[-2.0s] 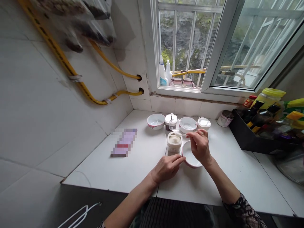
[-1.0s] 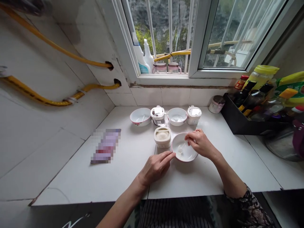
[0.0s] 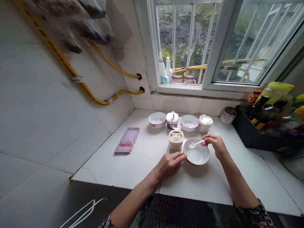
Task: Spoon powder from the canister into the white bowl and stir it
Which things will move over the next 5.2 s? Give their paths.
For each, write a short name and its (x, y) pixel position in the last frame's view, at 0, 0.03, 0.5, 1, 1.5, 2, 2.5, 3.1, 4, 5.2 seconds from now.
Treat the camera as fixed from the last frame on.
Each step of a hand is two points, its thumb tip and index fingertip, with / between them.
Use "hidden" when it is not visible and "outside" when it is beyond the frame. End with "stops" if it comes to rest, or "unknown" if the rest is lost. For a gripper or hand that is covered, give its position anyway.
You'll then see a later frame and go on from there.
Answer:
small white plastic spoon: (197, 143) (197, 143) (187, 130) (187, 132) (199, 146) (195, 149) (197, 147) (186, 131) (192, 148) (194, 136)
right hand: (204, 138)/(202, 139) (204, 138)/(202, 139) (196, 128)/(194, 128) (195, 129)/(193, 130) (203, 140)/(201, 142) (201, 143)/(198, 146) (203, 140)/(201, 142) (196, 132)/(192, 132) (198, 142)/(194, 146) (201, 132)/(199, 133)

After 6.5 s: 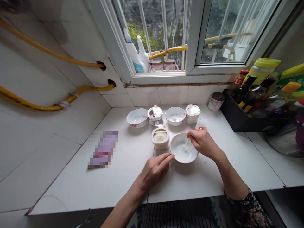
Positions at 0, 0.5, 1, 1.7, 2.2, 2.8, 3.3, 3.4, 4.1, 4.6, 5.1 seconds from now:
small white plastic spoon: (187, 142) (182, 148) (184, 143) (165, 133) (188, 139) (186, 143) (185, 145) (185, 144) (169, 129) (175, 128) (180, 141)
right hand: (192, 136)/(187, 141) (187, 139)/(183, 144) (190, 134)/(188, 137) (175, 134)/(168, 135) (194, 133)/(190, 137) (190, 137)/(187, 141) (191, 136)/(188, 139) (191, 136)/(189, 139) (178, 127)/(173, 128) (183, 122)/(182, 124) (187, 135)/(183, 139)

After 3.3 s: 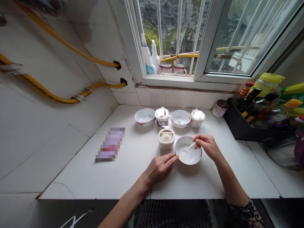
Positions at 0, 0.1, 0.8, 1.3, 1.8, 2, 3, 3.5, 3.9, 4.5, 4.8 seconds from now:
small white plastic spoon: (189, 148) (189, 147) (176, 131) (181, 131) (185, 143) (185, 148) (189, 141) (173, 133) (187, 135) (192, 148) (188, 151)
right hand: (195, 140)/(193, 142) (196, 140)/(193, 142) (185, 130)/(180, 131) (190, 126)/(188, 128) (192, 139)/(188, 142) (191, 141)/(188, 145) (196, 135)/(195, 137) (183, 135)/(178, 136) (195, 130)/(192, 133) (198, 141)/(194, 146) (194, 143)/(189, 147)

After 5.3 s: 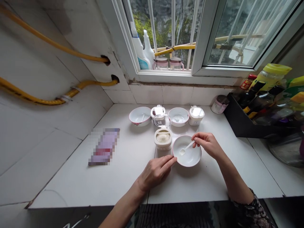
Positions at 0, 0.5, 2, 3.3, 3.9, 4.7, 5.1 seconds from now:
small white plastic spoon: (188, 146) (181, 131) (186, 148) (188, 142) (172, 136) (185, 149) (189, 146)
right hand: (193, 138)/(191, 141) (190, 126)/(188, 128) (193, 140)/(188, 144) (195, 136)/(193, 137) (182, 137)/(176, 138) (191, 141)/(186, 145) (196, 141)/(191, 146)

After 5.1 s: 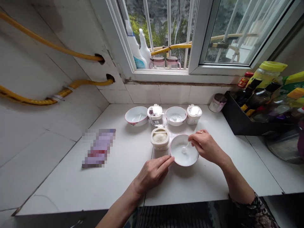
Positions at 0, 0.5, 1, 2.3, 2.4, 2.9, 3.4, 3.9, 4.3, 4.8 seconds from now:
small white plastic spoon: (187, 145) (187, 152) (185, 150) (186, 141) (188, 144) (180, 145) (180, 146) (182, 152) (185, 150) (183, 153)
right hand: (194, 140)/(189, 145) (192, 143)/(188, 148) (190, 141)/(188, 146) (192, 133)/(189, 137) (193, 137)/(190, 141) (189, 140)/(184, 144) (188, 141)/(183, 145) (188, 143)/(185, 149) (193, 144)/(187, 149) (190, 143)/(184, 148)

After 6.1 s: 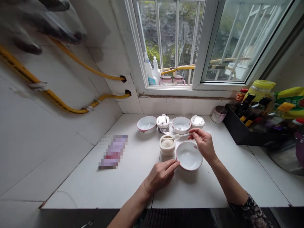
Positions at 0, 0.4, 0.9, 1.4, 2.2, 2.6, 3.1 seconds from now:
small white plastic spoon: (183, 136) (178, 136) (193, 150) (186, 154) (189, 148) (175, 138) (187, 141)
right hand: (192, 132)/(189, 133) (187, 136)/(183, 137) (199, 145)/(195, 149) (192, 149)/(189, 153) (197, 142)/(194, 144) (184, 138)/(179, 139) (196, 136)/(193, 138)

